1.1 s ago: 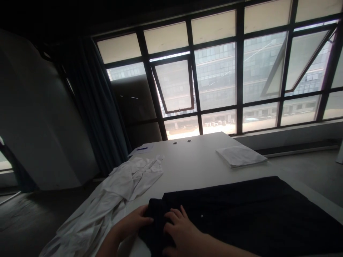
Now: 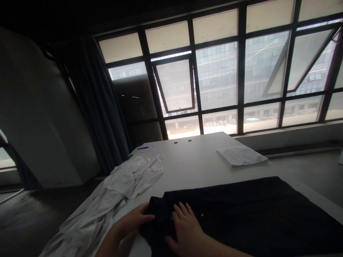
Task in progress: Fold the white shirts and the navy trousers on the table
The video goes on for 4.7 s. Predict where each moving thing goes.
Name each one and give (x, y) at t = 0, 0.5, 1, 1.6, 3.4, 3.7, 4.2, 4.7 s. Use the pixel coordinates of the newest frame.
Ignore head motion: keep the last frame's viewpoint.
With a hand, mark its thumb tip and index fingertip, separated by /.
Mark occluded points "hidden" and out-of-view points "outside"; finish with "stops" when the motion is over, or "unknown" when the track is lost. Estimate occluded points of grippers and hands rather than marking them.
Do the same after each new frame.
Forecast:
navy trousers: (236, 218) (237, 216) (249, 212) (259, 212) (261, 212) stops
left hand: (155, 219)/(161, 207) (156, 211)/(162, 203) (177, 191)/(181, 191) (213, 232)/(210, 210) (208, 240)/(213, 226) (212, 242)/(216, 240) (217, 251)/(216, 252) (189, 183)/(188, 179)
right hand: (165, 241)/(170, 212) (167, 239)/(168, 211) (179, 186)/(178, 192) (220, 196)/(217, 193) (236, 238)/(234, 242) (245, 238)/(240, 244) (245, 256)/outside (207, 180)/(203, 176)

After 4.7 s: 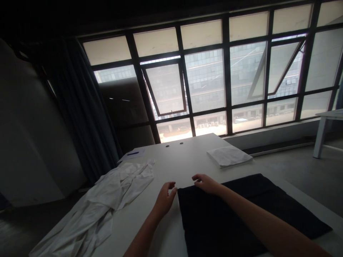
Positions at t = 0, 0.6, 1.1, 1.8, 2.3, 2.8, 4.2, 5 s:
left hand: (177, 188)/(177, 184) (184, 186)/(184, 191) (185, 191)/(185, 193) (183, 192)/(183, 194) (183, 193)/(183, 194) (181, 190)/(183, 194) (181, 190)/(182, 195) (210, 227)/(199, 196)
right hand: (195, 183)/(192, 180) (192, 184)/(193, 186) (198, 187)/(202, 191) (195, 206)/(196, 203) outside outside (201, 187)/(202, 189) (194, 196)/(192, 194)

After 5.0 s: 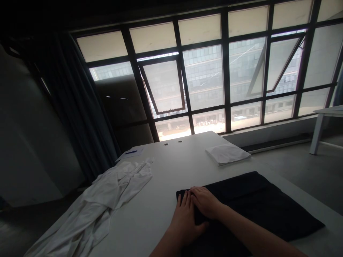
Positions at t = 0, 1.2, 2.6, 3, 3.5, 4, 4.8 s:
navy trousers: (242, 209) (231, 204) stops
left hand: (207, 225)/(197, 194) (198, 249)/(192, 235) (204, 251)/(202, 214) (203, 253)/(201, 214) (204, 254)/(201, 214) (203, 254)/(201, 214) (219, 216)/(214, 195)
right hand: (192, 194)/(190, 192) (190, 192)/(189, 190) (209, 236)/(197, 214) (223, 204)/(214, 193) (254, 180)/(262, 184) (253, 177)/(257, 182) (254, 178)/(262, 183)

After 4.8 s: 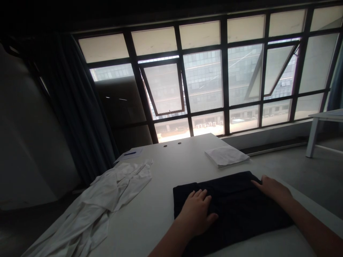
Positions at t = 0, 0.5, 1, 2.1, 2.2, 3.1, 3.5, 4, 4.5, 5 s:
navy trousers: (229, 206) (228, 206) (228, 206) (228, 204) (229, 202) (203, 212) stops
left hand: (219, 217)/(214, 196) (226, 204)/(214, 185) (231, 209)/(217, 185) (222, 202)/(213, 185) (211, 203)/(206, 186) (182, 189)/(181, 191) (178, 186)/(177, 190) (178, 185)/(177, 190) (177, 185)/(177, 187) (174, 185)/(175, 190)
right hand: (252, 180)/(261, 185) (253, 181)/(257, 185) (250, 186)/(249, 180) (253, 175)/(255, 178) (249, 172)/(250, 173) (179, 217)/(177, 206) (187, 240)/(182, 229) (190, 238)/(192, 244) (175, 242)/(182, 247) (174, 256)/(183, 256)

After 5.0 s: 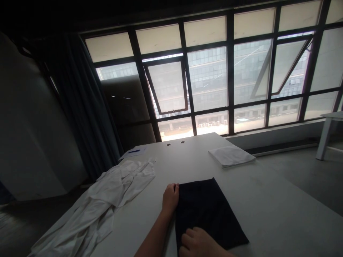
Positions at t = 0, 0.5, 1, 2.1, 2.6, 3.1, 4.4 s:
left hand: (177, 184)/(178, 189) (178, 184)/(179, 189) (179, 185)/(179, 189) (179, 183)/(180, 187) (179, 184)/(179, 188) (179, 185)/(178, 188) (190, 211)/(181, 189)
right hand: (177, 254)/(186, 255) (210, 181)/(206, 176) (210, 181)/(211, 183) (210, 178)/(211, 182) (213, 179)/(212, 179) (213, 178)/(211, 178) (217, 190)/(216, 179)

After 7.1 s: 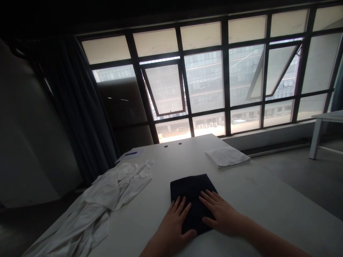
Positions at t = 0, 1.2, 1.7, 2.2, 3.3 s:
navy trousers: (195, 201) (197, 204) (193, 194) (198, 197) (200, 191)
left hand: (195, 237)/(192, 203) (188, 187)/(186, 179) (174, 193)/(176, 190) (187, 220)/(187, 213) (190, 216)/(196, 208)
right hand: (205, 222)/(199, 198) (204, 240)/(191, 227) (217, 204)/(209, 205) (205, 233)/(193, 212) (210, 211)/(197, 198)

